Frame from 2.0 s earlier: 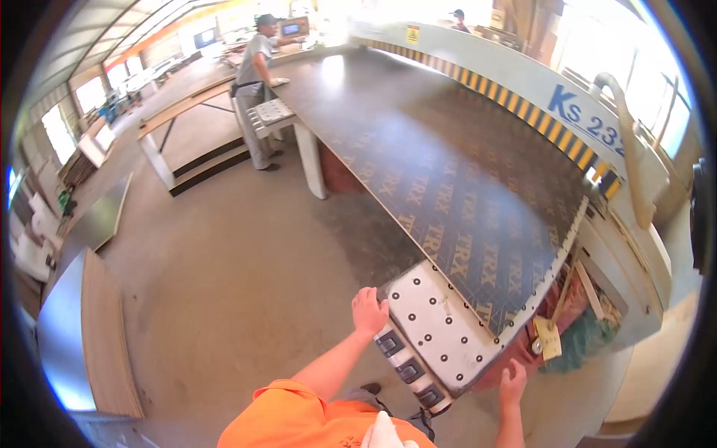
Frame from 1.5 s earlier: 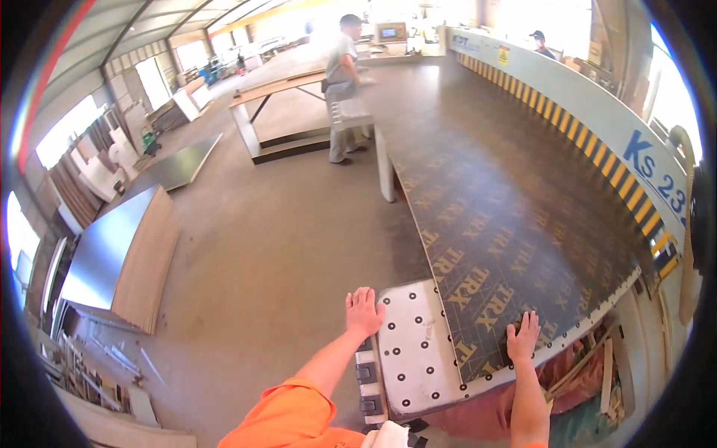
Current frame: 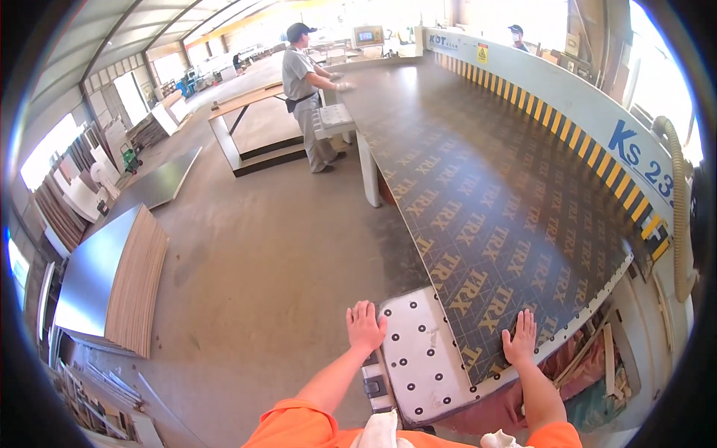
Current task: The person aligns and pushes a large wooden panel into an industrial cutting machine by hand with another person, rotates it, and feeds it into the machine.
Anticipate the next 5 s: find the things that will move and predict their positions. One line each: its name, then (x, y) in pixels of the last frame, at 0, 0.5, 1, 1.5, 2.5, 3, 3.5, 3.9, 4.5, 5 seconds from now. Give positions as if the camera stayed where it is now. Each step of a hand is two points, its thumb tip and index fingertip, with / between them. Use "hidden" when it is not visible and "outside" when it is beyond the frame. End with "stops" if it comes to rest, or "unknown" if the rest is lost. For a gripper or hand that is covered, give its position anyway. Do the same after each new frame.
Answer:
large dark TRX-printed wooden panel: (491, 183) (489, 187) (492, 187) (488, 190) (487, 178) (490, 182) (477, 178) (463, 169) (450, 153) (458, 164)
left hand: (384, 319)/(371, 305) (384, 318)/(370, 304) (384, 319)/(371, 305) (383, 318)/(371, 305) (384, 319)/(372, 305) (384, 317)/(371, 303) (350, 354)/(343, 334) (237, 406)/(240, 401) (275, 304)/(274, 303) (278, 277)/(277, 281)
right hand: (507, 332)/(523, 312) (507, 331)/(523, 311) (506, 333)/(523, 313) (507, 332)/(523, 312) (508, 331)/(522, 313) (509, 331)/(522, 313) (510, 333)/(524, 320) (492, 339)/(515, 336) (455, 260)/(477, 255) (441, 260)/(465, 258)

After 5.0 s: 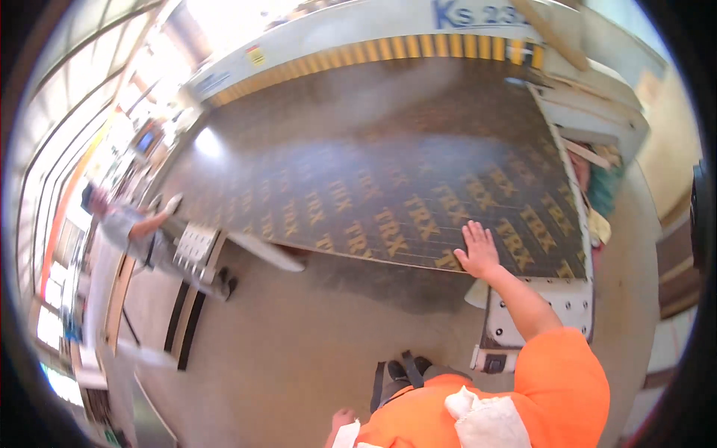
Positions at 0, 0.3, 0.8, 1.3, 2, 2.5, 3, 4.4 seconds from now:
large dark TRX-printed wooden panel: (364, 162) (402, 170) (426, 175) (426, 175) (426, 175) (426, 175) (473, 168) (501, 193)
left hand: (350, 411)/(351, 412) (337, 369)/(337, 373) (352, 387)/(349, 392) (363, 400)/(363, 404) (416, 442)/(416, 440) (478, 429)/(473, 429) (581, 289)/(569, 289) (580, 280)/(571, 281)
right hand: (460, 251)/(471, 227) (485, 288)/(499, 262) (480, 330)/(495, 305) (480, 330)/(494, 305) (474, 332)/(485, 303) (540, 301)/(535, 287) (558, 220)/(553, 203) (556, 205)/(551, 192)

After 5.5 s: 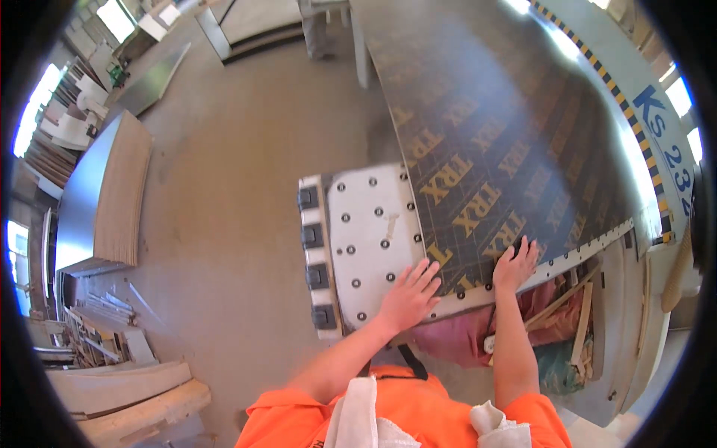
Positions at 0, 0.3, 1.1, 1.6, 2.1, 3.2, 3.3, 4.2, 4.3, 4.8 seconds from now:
large dark TRX-printed wooden panel: (493, 118) (498, 89) (512, 90) (527, 107) (538, 115) (519, 91) (521, 92) (489, 64) (498, 68) (500, 78)
left hand: (437, 299)/(437, 281) (435, 297)/(434, 279) (431, 296)/(429, 279) (423, 297)/(419, 273) (418, 294)/(411, 266) (426, 296)/(416, 268) (428, 296)/(418, 268) (275, 380)/(265, 370) (281, 384)/(273, 377) (256, 332)/(258, 331)

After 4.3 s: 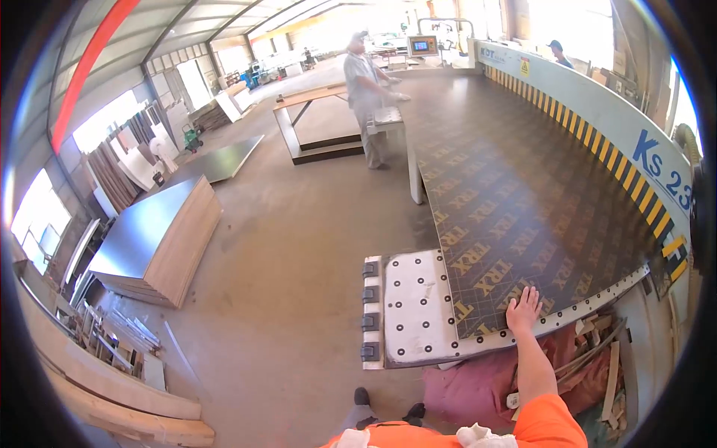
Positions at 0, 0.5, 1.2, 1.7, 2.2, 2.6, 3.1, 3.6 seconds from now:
large dark TRX-printed wooden panel: (510, 171) (521, 180) stops
left hand: (305, 431)/(298, 425) (295, 382)/(297, 383) (267, 362)/(268, 364) (255, 325)/(252, 328) (309, 197)/(310, 198) (274, 88)/(273, 90) (274, 84)/(277, 84) (288, 86)/(283, 92)
right hand: (514, 302)/(528, 289) (388, 339)/(393, 323) (293, 323)/(295, 319) (291, 245)/(293, 243) (325, 230)/(331, 231) (343, 210)/(351, 211) stops

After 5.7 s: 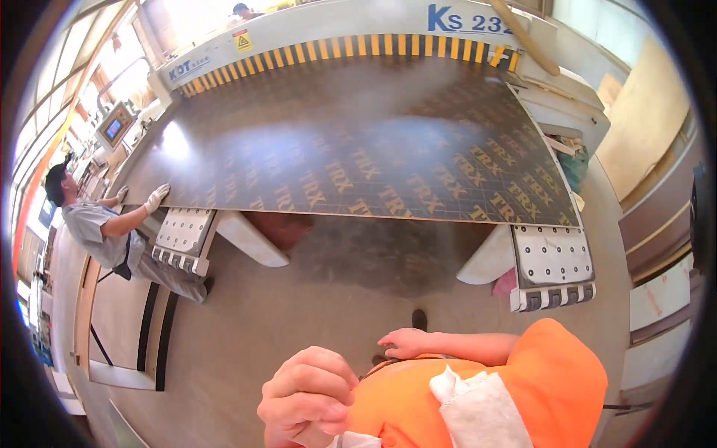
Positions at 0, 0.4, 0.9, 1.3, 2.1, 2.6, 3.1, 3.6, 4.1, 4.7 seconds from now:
left hand: (346, 445)/(354, 403) (371, 409)/(354, 398) outside outside (291, 379)/(276, 389) (274, 259)/(285, 281) (300, 210)/(295, 215) (289, 207)/(280, 197) stops
right hand: (388, 354)/(381, 344) (388, 354)/(380, 345) (391, 353)/(384, 342) (391, 352)/(384, 341) (392, 353)/(385, 343) (404, 319)/(399, 309) (425, 212)/(429, 197) (421, 209)/(429, 189) (422, 220)/(432, 196) (430, 210)/(442, 189)

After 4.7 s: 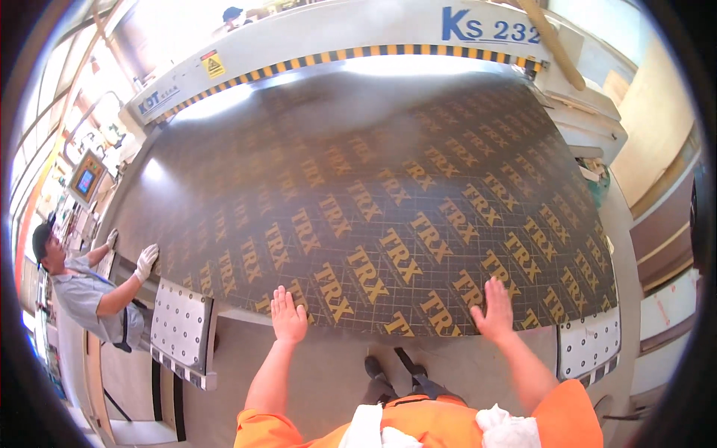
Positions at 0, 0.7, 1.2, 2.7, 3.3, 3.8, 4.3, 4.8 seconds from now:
large dark TRX-printed wooden panel: (364, 190) (341, 219) (317, 243) (316, 227) (322, 225) (308, 235) (307, 296) (306, 337)
left hand: (300, 307)/(288, 292) (312, 298)/(292, 283) (317, 289)/(295, 275) unknown
right hand: (475, 310)/(491, 283) (494, 314)/(506, 289) (500, 304)/(508, 284) (492, 307)/(504, 288) (480, 324)/(488, 292) (481, 336)/(487, 308) (470, 390)/(479, 370) (473, 412)/(480, 395)

